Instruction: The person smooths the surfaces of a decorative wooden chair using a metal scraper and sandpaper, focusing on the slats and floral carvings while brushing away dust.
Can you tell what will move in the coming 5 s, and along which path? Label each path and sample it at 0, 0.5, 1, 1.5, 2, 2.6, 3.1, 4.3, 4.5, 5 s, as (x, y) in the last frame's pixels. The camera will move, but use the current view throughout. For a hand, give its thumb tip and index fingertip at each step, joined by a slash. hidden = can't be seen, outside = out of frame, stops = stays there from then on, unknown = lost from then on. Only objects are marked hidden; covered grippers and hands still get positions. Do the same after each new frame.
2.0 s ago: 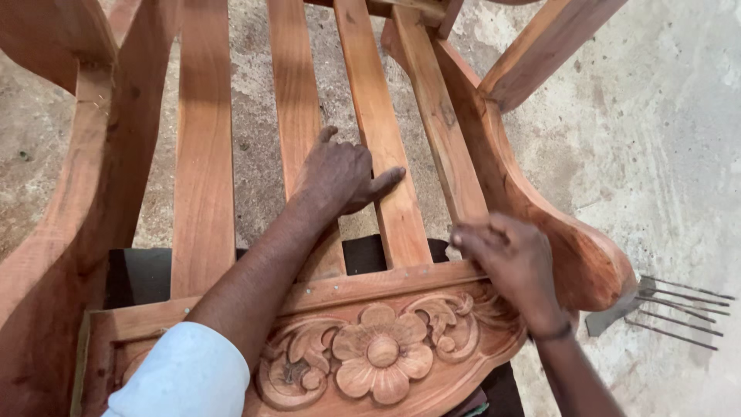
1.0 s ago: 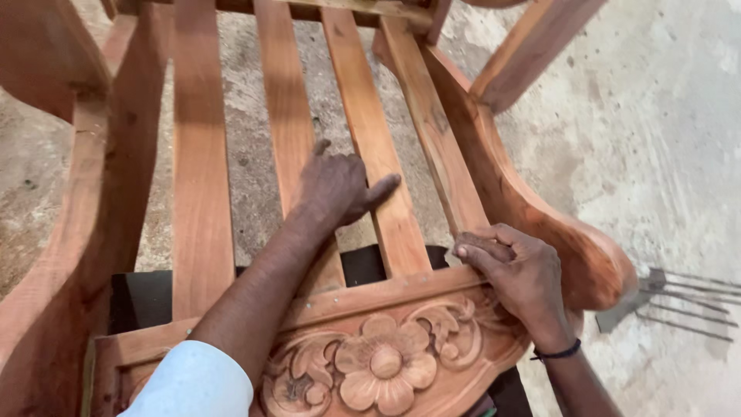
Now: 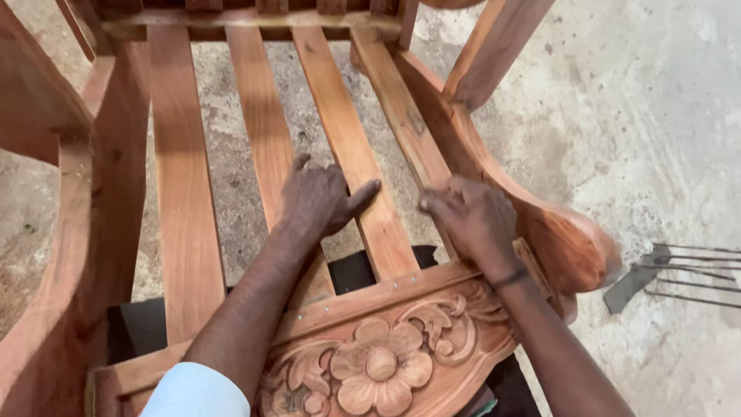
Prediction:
small folded piece of sandpaper: (424, 205) (438, 231) (437, 227) (431, 204) (415, 172) (492, 71) hidden outside outside (158, 96)
left hand: (376, 182)/(331, 201) (377, 183)/(330, 195) (377, 179)/(329, 184) (377, 190)/(331, 189) (378, 193)/(334, 193) (379, 189)/(336, 190) (379, 186)/(337, 195) (398, 172)/(366, 166) (392, 164)/(362, 163) (384, 172)/(355, 177)
right hand: (423, 205)/(437, 204) (435, 226)/(450, 223) (436, 218)/(447, 220) (423, 195)/(432, 199) (423, 166)/(430, 153) (495, 63)/outside (480, 118)/(497, 59) outside outside (127, 89)/outside

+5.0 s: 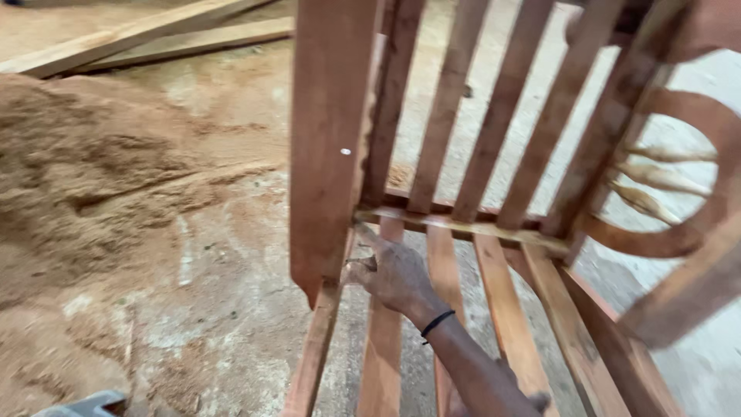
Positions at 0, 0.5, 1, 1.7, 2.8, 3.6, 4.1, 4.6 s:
small folded piece of sandpaper: (358, 271) outside outside (526, 373) (528, 366) (532, 379) (534, 385) (525, 360)
left hand: (500, 364)/(466, 354) (494, 376)/(449, 364) (491, 371)/(444, 357) (494, 370)/(448, 355) (495, 368)/(452, 356) (499, 373)/(453, 362) (498, 372)/(452, 359) (495, 371)/(449, 354)
right hand: (343, 264)/(356, 209) outside outside (529, 369)/(532, 377) (532, 365)/(538, 365) (536, 377)/(543, 371) (543, 381)/(553, 392) (527, 354)/(542, 367)

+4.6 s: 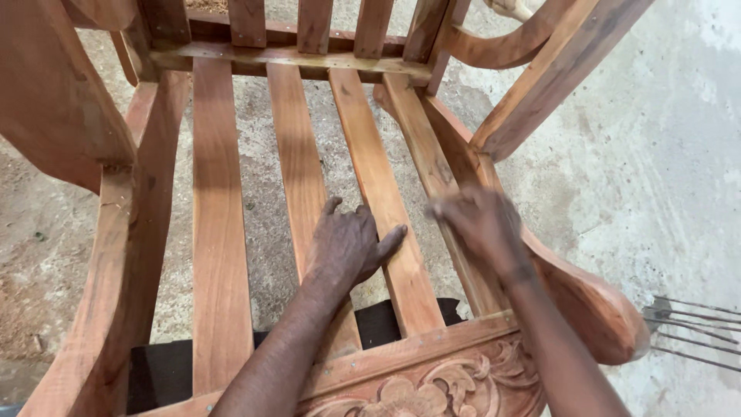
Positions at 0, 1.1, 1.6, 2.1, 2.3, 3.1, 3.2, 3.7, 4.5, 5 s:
small folded piece of sandpaper: (432, 210) (471, 276) (439, 234) (444, 242) (457, 272) (447, 249) (462, 293) (463, 295) (451, 237) (460, 263)
right hand: (433, 204)/(448, 212) (473, 278)/(475, 256) (439, 231)/(442, 229) (445, 239)/(446, 228) (462, 272)/(466, 257) (451, 251)/(452, 245) (468, 295)/(471, 279) (468, 297)/(475, 278) (454, 243)/(461, 237) (463, 272)/(472, 260)

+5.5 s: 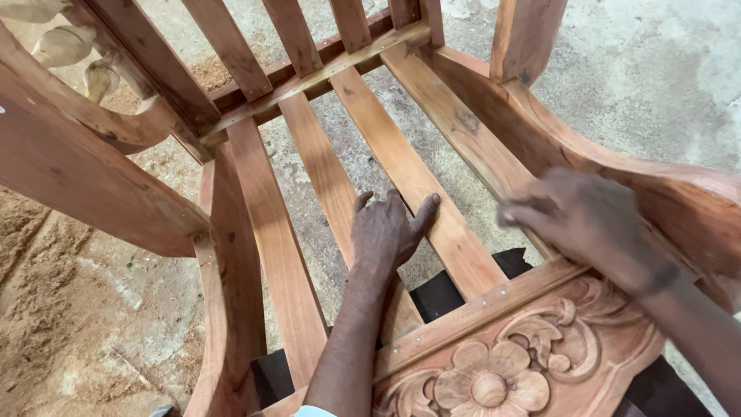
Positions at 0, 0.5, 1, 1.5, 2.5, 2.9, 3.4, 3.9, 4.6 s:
small folded piece of sandpaper: (506, 214) (481, 188) (481, 190) (489, 193) (440, 153) (416, 123) (418, 124) (422, 121) (405, 92)
left hand: (434, 198)/(393, 215) (433, 197)/(396, 210) (430, 195)/(393, 211) (429, 196)/(392, 211) (422, 196)/(378, 184) (420, 181)/(375, 150) (418, 178)/(377, 148) stops
right hand: (508, 218)/(516, 206) (482, 192)/(485, 187) (483, 189)/(489, 184) (493, 188)/(491, 186) (436, 148)/(444, 156) (412, 117)/(417, 113) (414, 119)/(419, 114) (421, 120)/(427, 117) (402, 90)/(412, 85)

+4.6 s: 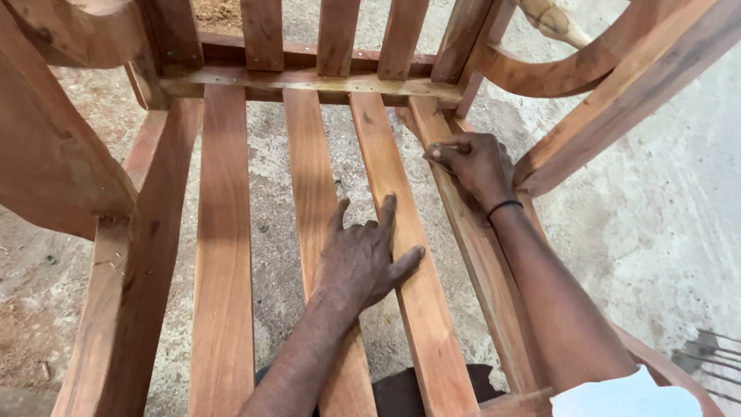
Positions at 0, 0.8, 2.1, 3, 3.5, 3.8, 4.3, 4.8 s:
small folded piece of sandpaper: (433, 153) (455, 203) (459, 195) (421, 125) (418, 115) (437, 160) (431, 139) (452, 204)
right hand: (433, 151)/(440, 149) (453, 198)/(466, 200) (460, 195)/(470, 192) (419, 127)/(434, 122) (419, 114)/(430, 107) (439, 154)/(449, 149) (431, 136)/(439, 136) (455, 203)/(459, 188)

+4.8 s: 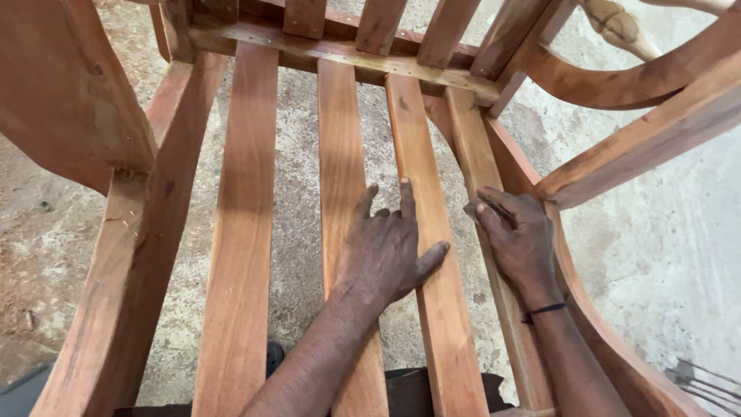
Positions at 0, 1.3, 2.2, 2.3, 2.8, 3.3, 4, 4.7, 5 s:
small folded piece of sandpaper: (475, 208) (458, 154) (483, 224) (495, 265) hidden hidden hidden hidden (460, 124)
right hand: (479, 208)/(484, 193) (458, 144)/(466, 127) (483, 222)/(490, 202) (496, 260)/(504, 240) (463, 146)/(462, 148) (453, 109)/(462, 115) (460, 97)/(470, 94) (456, 128)/(474, 146) (461, 119)/(472, 127)

